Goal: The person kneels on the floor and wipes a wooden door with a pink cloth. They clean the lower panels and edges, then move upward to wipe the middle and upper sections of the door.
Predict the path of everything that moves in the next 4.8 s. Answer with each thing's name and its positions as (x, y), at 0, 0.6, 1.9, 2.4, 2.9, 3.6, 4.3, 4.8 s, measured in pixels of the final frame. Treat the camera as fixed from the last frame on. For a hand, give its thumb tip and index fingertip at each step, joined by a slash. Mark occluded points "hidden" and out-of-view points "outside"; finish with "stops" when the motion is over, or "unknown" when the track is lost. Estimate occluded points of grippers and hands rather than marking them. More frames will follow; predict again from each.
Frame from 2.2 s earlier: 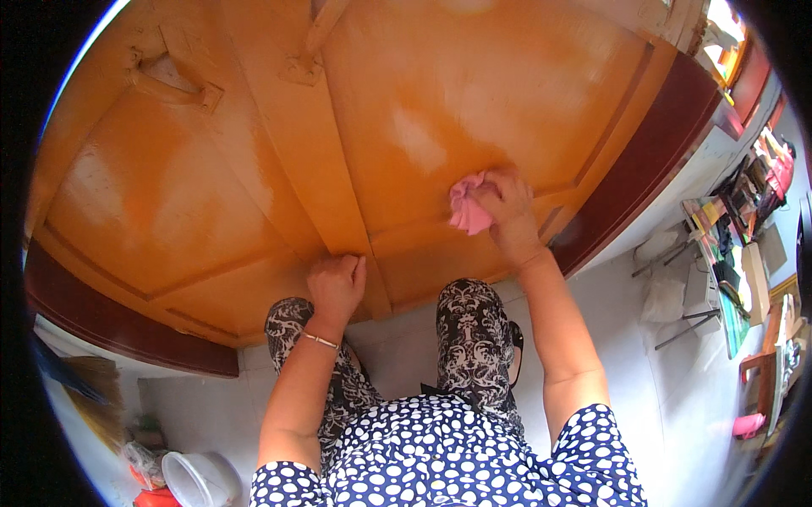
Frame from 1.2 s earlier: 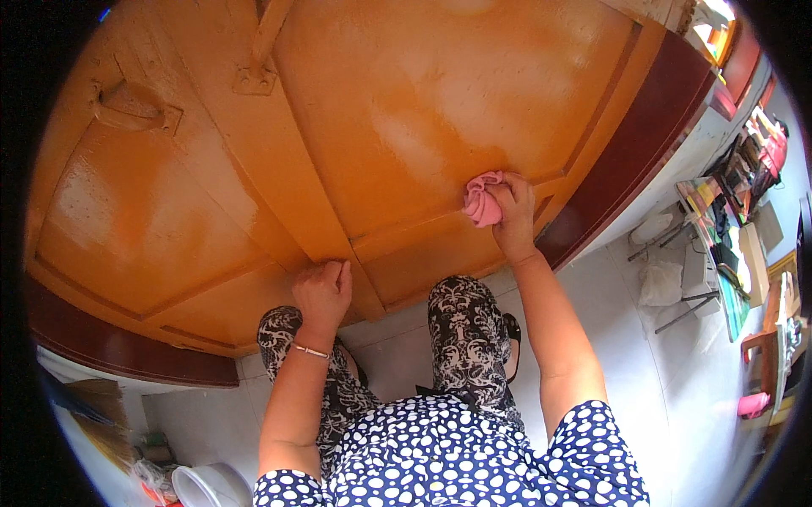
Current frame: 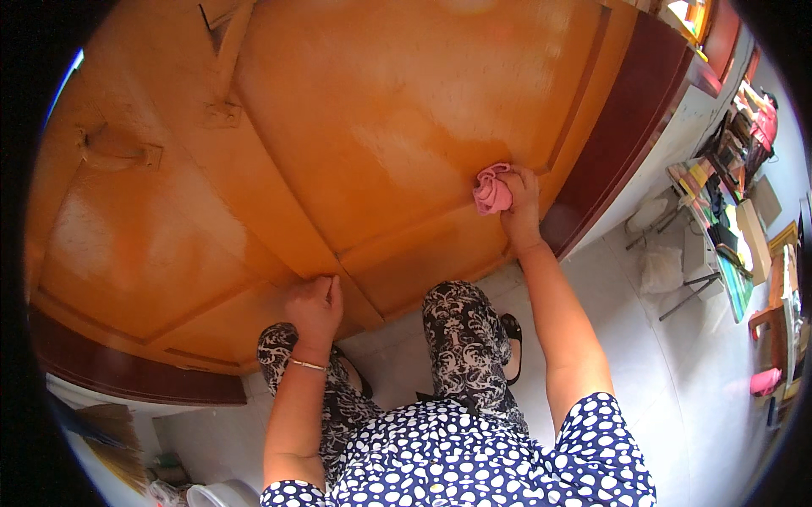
pink cloth: (494, 189) (532, 24) (558, 28) (569, 103) (540, 159) (532, 58) (537, 178) (498, 204)
right hand: (500, 193)/(498, 171) (531, 28)/(536, 13) (568, 10)/(568, 16) (571, 106)/(579, 99) (537, 163)/(549, 150) (531, 56)/(541, 31) (542, 182)/(547, 159) (513, 204)/(506, 183)

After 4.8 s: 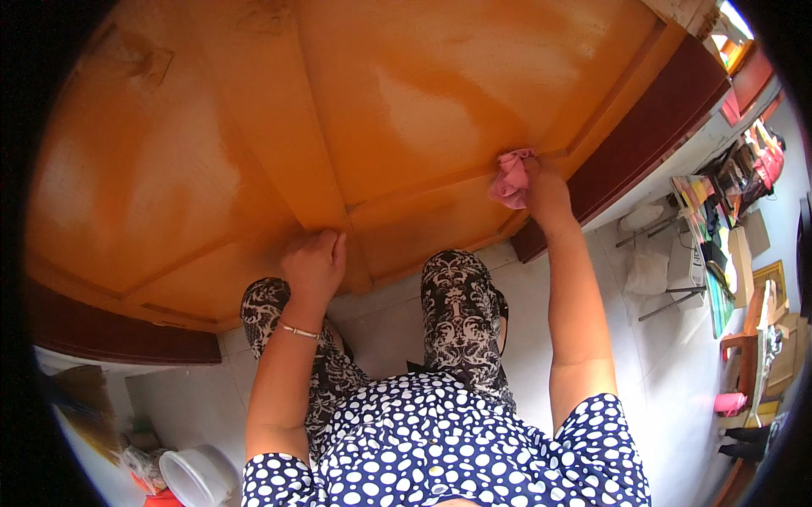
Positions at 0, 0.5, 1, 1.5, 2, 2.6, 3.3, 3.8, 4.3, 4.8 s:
pink cloth: (513, 179) (370, 217) (452, 192) (551, 168) (441, 199) (410, 205) (548, 168) (421, 197) (376, 215) (519, 174)
right hand: (527, 182)/(524, 160) (387, 232)/(384, 211) (469, 202)/(464, 183) (562, 169)/(562, 154) (455, 201)/(453, 190) (428, 219)/(421, 195) (560, 173)/(563, 158) (436, 208)/(433, 191) (390, 225)/(386, 208) (529, 185)/(528, 164)

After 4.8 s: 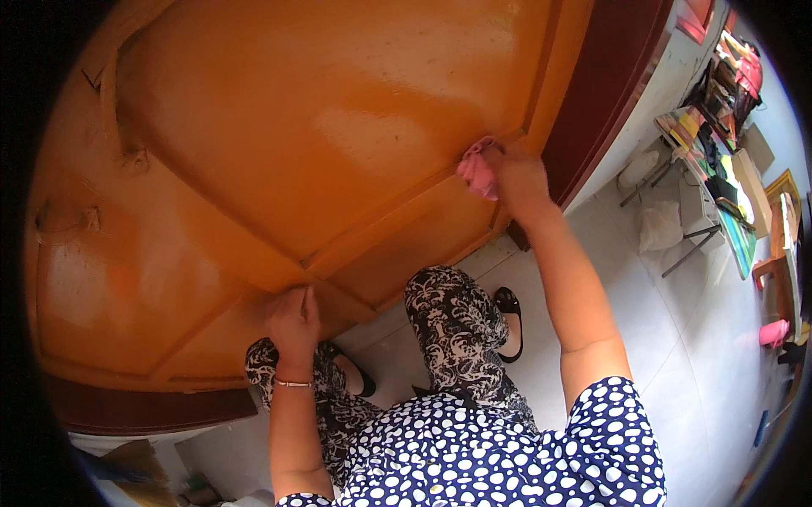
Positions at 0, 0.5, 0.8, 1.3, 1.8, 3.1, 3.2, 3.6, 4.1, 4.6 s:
pink cloth: (480, 167) (493, 160) (401, 218) (336, 259) (524, 135) (363, 180) (406, 146) (521, 99) (326, 128) (350, 242)
left hand: (309, 290)/(306, 296) (310, 289)/(307, 294) (318, 288)/(314, 292) (317, 288)/(312, 290) (312, 288)/(308, 293) (314, 288)/(310, 292) (312, 290)/(308, 295) (316, 289)/(311, 298) (328, 284)/(322, 296) (335, 283)/(329, 289)
right hand: (494, 176)/(486, 155) (509, 162)/(501, 144) (417, 223)/(410, 208) (352, 268)/(341, 251) (541, 138)/(541, 118) (377, 193)/(360, 165) (422, 154)/(415, 126) (510, 90)/(524, 78) (342, 133)/(325, 90) (368, 242)/(346, 221)

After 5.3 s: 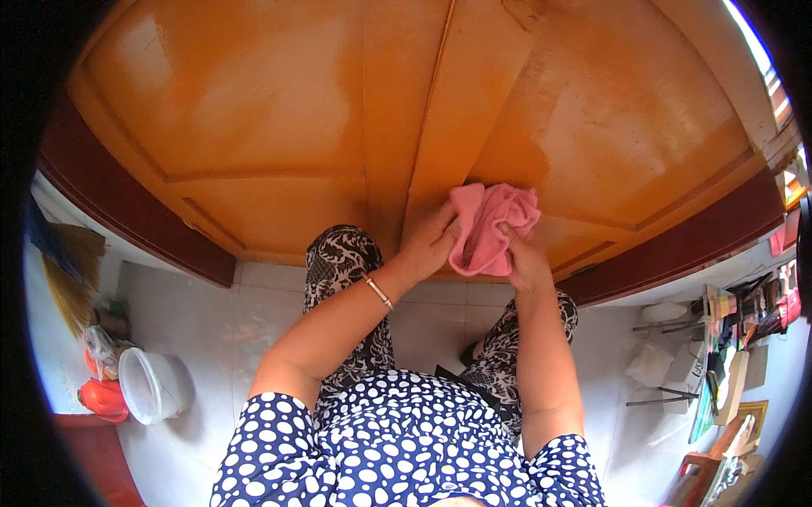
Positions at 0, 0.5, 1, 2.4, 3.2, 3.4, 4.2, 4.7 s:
pink cloth: (491, 227) (483, 227) (455, 217) (421, 260) outside outside (395, 225) (427, 27)
left hand: (468, 221)/(473, 194) (486, 262)/(466, 182) (449, 229)/(441, 185) (420, 264)/(418, 227) unknown
right hand: (493, 225)/(496, 199) (472, 229)/(476, 204) (445, 221)/(447, 199) (415, 240)/(395, 237) (404, 245)/(399, 252) (403, 250)/(396, 254) (392, 301)/(392, 292) (395, 289)/(397, 282)

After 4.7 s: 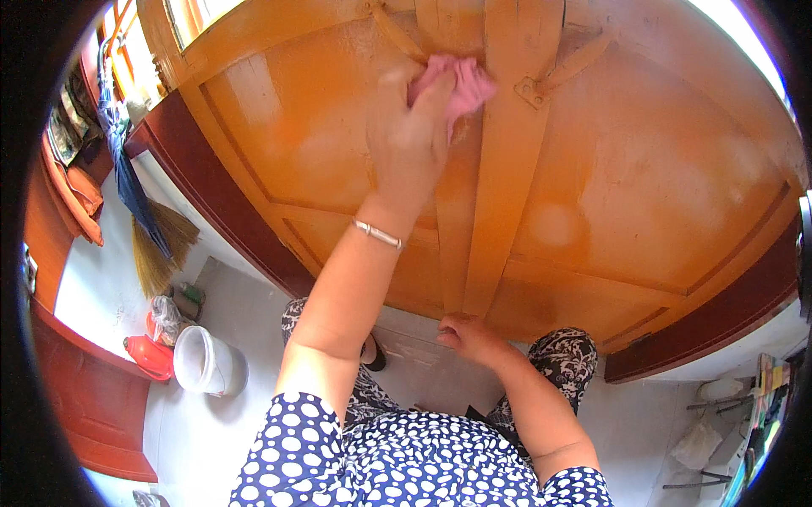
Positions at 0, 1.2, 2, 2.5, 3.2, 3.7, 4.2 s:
pink cloth: (455, 89) (399, 163) (400, 102) (418, 225) (370, 66) (379, 200) (369, 155)
left hand: (442, 107)/(449, 74) (394, 168)/(379, 144) (397, 105)/(384, 72) (412, 235)/(413, 210) (365, 57)/(350, 34) (374, 203)/(366, 183) (359, 161)/(356, 134)
right hand: (439, 338)/(443, 331) (446, 344)/(452, 342) (437, 363)/(438, 353) (438, 360)/(443, 350) (444, 352)/(451, 343) (443, 358)/(446, 349) (451, 352)/(451, 342)

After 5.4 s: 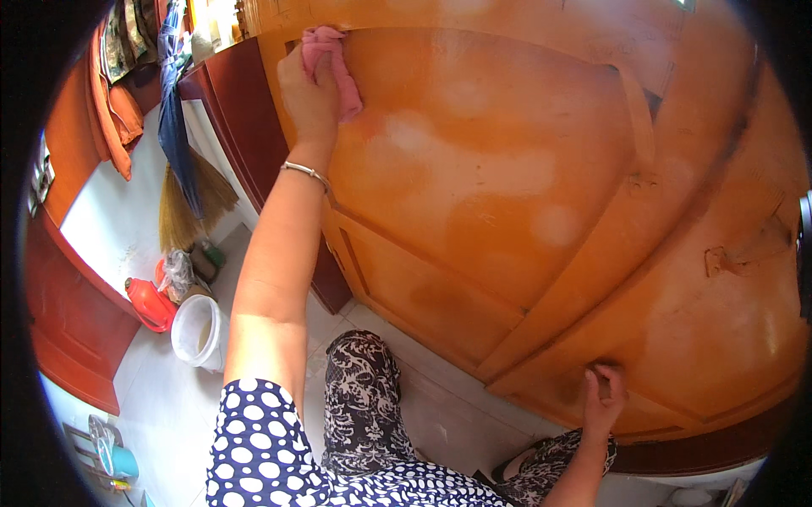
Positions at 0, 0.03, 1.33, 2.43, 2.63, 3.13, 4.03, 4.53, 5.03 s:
pink cloth: (331, 67) (325, 68) (425, 75) (565, 169) (578, 176) (343, 96) (362, 193) (522, 88) (340, 142)
left hand: (335, 58)/(325, 46) (328, 58)/(318, 47) (426, 72)/(411, 45) (553, 189)/(570, 146) (552, 192)/(574, 151) (340, 90)/(324, 78) (355, 178)/(343, 175) (496, 98)/(495, 60) (336, 134)/(327, 130)
right hand: (586, 375)/(597, 370) (586, 374)/(597, 370) (584, 363)/(587, 360) stops

